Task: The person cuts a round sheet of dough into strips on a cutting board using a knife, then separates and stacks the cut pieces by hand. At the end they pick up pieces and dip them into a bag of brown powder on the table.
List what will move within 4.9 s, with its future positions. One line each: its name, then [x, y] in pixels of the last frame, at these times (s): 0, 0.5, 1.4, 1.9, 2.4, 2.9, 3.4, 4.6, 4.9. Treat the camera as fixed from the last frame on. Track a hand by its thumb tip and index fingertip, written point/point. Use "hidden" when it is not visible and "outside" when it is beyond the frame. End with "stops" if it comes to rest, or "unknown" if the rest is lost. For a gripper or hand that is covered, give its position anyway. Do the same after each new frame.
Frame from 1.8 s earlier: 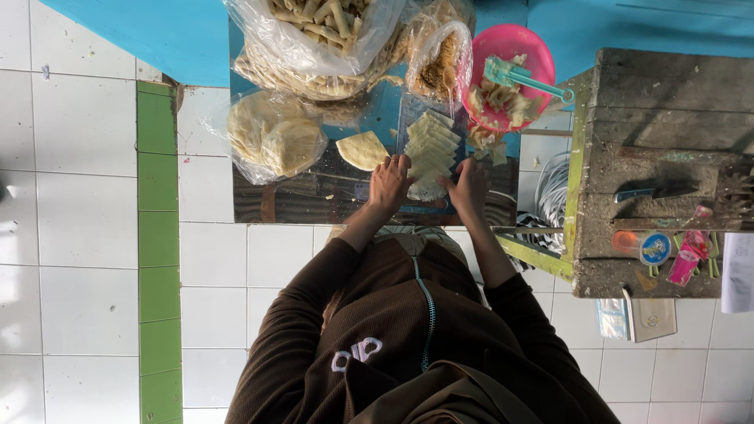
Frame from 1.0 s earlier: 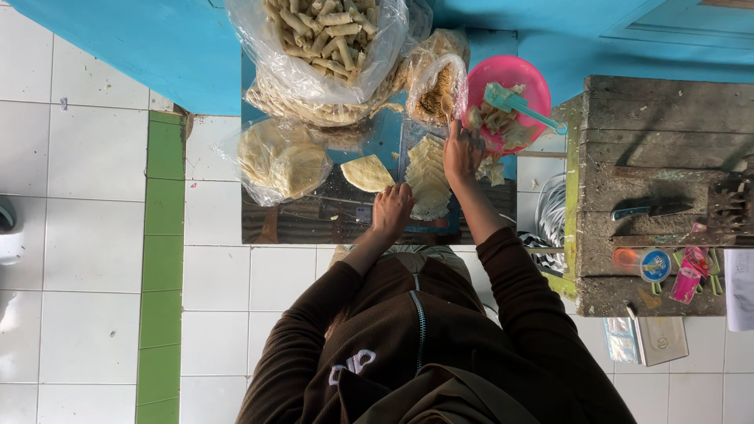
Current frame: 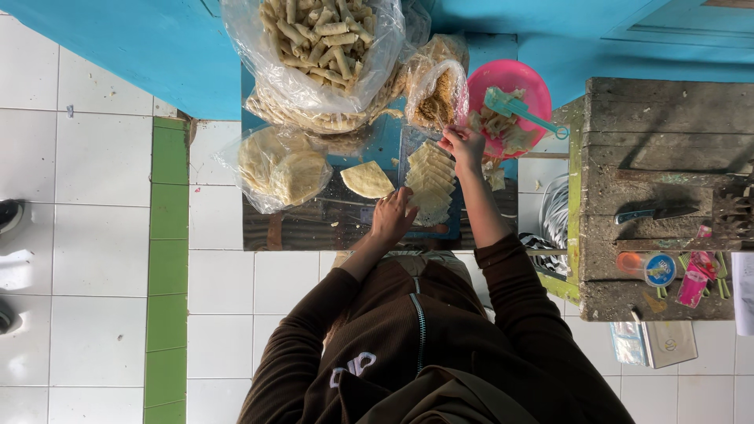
small metal spoon: [432, 137] [449, 175] [437, 220] [435, 118] stops
left hand: [417, 210]/[410, 195] [422, 222]/[409, 195] [410, 213]/[405, 194] [409, 212]/[407, 190] [413, 219]/[409, 195] [406, 226]/[413, 212] [414, 208]/[412, 206] stops
right hand: [442, 122]/[443, 118] [464, 188]/[461, 182] [458, 229]/[454, 221] [444, 119]/[446, 114] [438, 207]/[447, 204] [429, 209]/[436, 204] [422, 224]/[426, 210] [424, 206]/[425, 202] [428, 210]/[426, 204]

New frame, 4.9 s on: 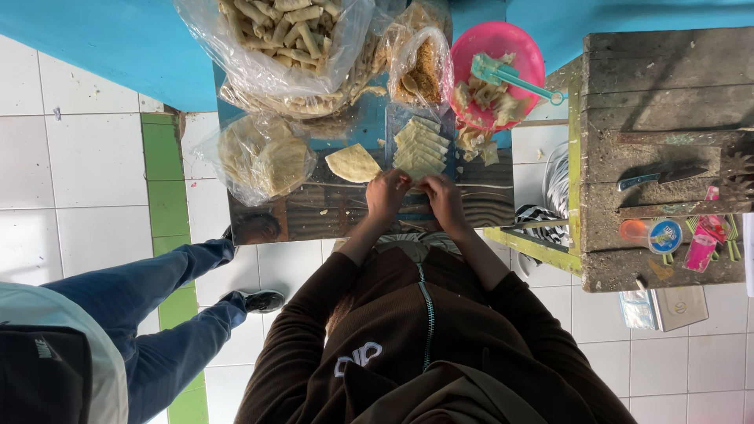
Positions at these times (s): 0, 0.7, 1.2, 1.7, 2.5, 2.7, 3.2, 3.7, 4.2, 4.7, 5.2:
thin dough wrapper: [415, 186] [418, 183] [418, 183] [420, 177] [495, 118] [600, 35] hidden hidden hidden hidden hidden
large clear plastic bag of dough rolls: [279, 27] [279, 27] [279, 27] [279, 27] [279, 27] [279, 27] [279, 27] [279, 27] outside [294, 1] outside
left hand: [410, 184]/[407, 181] [412, 181]/[409, 178] [410, 184]/[409, 179] [415, 177]/[410, 175] [418, 183]/[413, 168] [417, 183]/[415, 170] [427, 181]/[418, 169] outside outside outside outside
right hand: [423, 188]/[421, 183] [423, 180]/[425, 174] [425, 184]/[423, 179] [429, 180]/[426, 175] [509, 128]/[515, 122] [564, 67]/[577, 71] [420, 114]/[419, 108] [400, 34]/[400, 18] [312, 20]/outside outside outside

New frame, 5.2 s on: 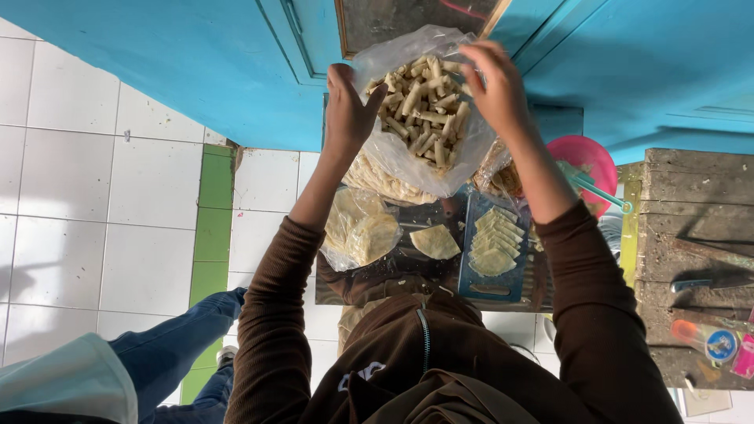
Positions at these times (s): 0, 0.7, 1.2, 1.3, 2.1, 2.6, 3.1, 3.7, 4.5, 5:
small metal spoon: hidden hidden hidden hidden hidden [492, 188] [486, 170] [486, 173] [488, 172] [479, 243]
large clear plastic bag of dough rolls: [421, 108] [424, 112] [428, 114] [426, 114] [435, 120] [434, 134] stops
left hand: [386, 87]/[351, 69] [453, 154]/[443, 126] [462, 172]/[484, 155] [455, 158]/[472, 149] [415, 155]/[418, 129] [464, 248]/[455, 240] [461, 244]/[453, 240] [457, 246]/[457, 234] [453, 249]/[443, 234] [463, 254]/[450, 236]
right hand: [464, 68]/[463, 49] [487, 118]/[516, 107] [509, 113]/[524, 84] [511, 122]/[524, 89] [446, 179]/[447, 145] [502, 206]/[505, 203] [492, 177]/[500, 177] [497, 178]/[500, 176] [495, 178]/[497, 174] [496, 250]/[496, 245]

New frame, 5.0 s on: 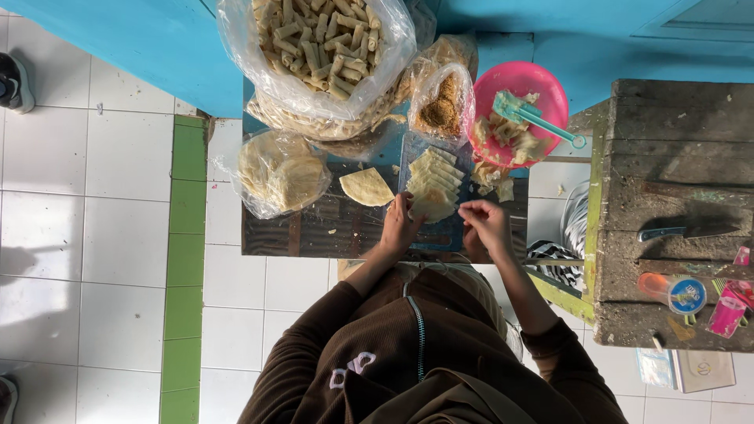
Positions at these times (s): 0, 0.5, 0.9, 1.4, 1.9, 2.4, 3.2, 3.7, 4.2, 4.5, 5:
small metal spoon: [445, 205] [441, 215] [453, 196] [453, 136] stops
left hand: [425, 216]/[411, 196] [429, 216]/[415, 194] [424, 221]/[414, 196] [426, 227]/[418, 203] [420, 226]/[425, 216] [422, 224]/[429, 216] [424, 214]/[426, 208] [425, 221]/[425, 208] [423, 215]/[424, 209] [427, 209]/[420, 205] [427, 207]/[419, 202]
right hand: [462, 210]/[462, 206] [464, 223]/[458, 219] [471, 203]/[472, 198] [454, 186]/[461, 185] [449, 217]/[454, 213] [441, 216]/[441, 204] [439, 212]/[442, 206] [438, 213]/[439, 208] [437, 215]/[438, 209] [437, 208]/[445, 204] [439, 205]/[444, 200]

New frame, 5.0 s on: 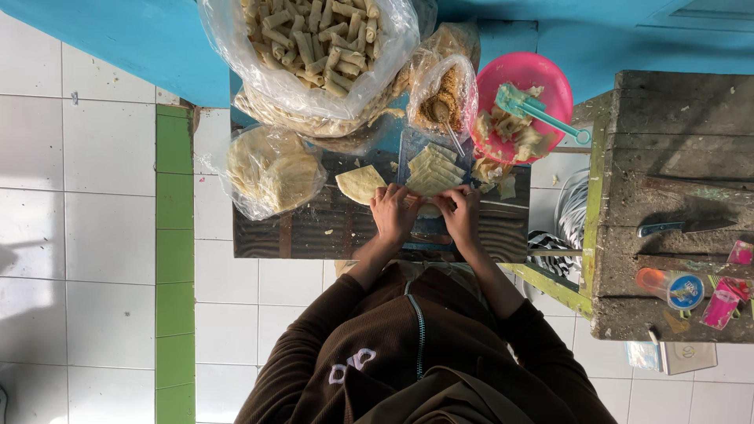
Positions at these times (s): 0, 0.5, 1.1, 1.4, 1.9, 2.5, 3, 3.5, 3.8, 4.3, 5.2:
small metal spoon: [450, 130] [450, 130] [450, 130] [449, 125] [448, 118] [450, 118] [445, 192] [440, 205] [455, 139] [447, 123] [447, 123]
thin dough wrapper: [428, 201] [427, 195] [450, 176] hidden hidden hidden hidden hidden hidden hidden hidden
left hand: [423, 202]/[415, 197] [424, 194]/[417, 190] [415, 200]/[402, 190] [414, 197]/[407, 188] [413, 197]/[409, 192] [418, 196]/[416, 195] [417, 200]/[407, 185] [419, 205]/[409, 183] [415, 206]/[403, 182] [415, 215]/[411, 191] [417, 204]/[417, 200]
right hand: [435, 199]/[440, 194] [439, 195]/[436, 190] [455, 179]/[454, 169] [421, 85]/[433, 50] [451, 136]/[455, 126] [456, 122]/[456, 117] [461, 198]/[457, 192] [453, 215]/[450, 206] [467, 153]/[469, 144] [444, 206]/[459, 202] [428, 208]/[428, 203]

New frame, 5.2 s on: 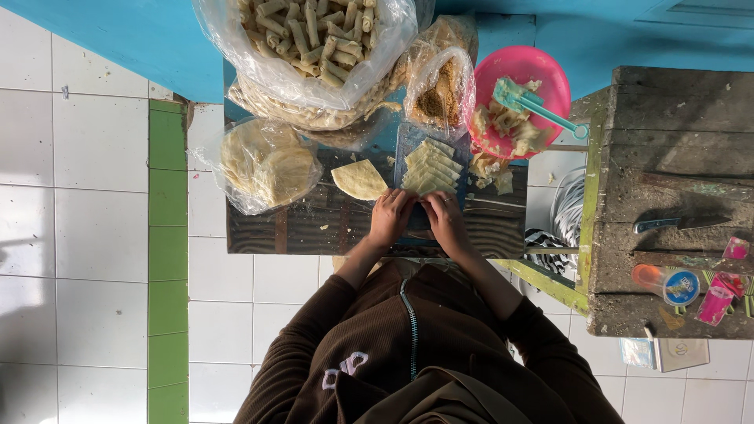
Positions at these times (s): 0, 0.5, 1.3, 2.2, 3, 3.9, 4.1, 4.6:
left hand: [413, 200]/[413, 196] [414, 204]/[418, 197] [418, 197]/[412, 194] [417, 192]/[415, 189] [418, 196]/[411, 190] stops
right hand: [424, 205]/[424, 199] [428, 198]/[431, 193] [428, 203]/[431, 198] [430, 192]/[433, 187] [445, 194]/[433, 179] [445, 119]/[455, 109] [444, 124]/[451, 109] [450, 125]/[451, 115]

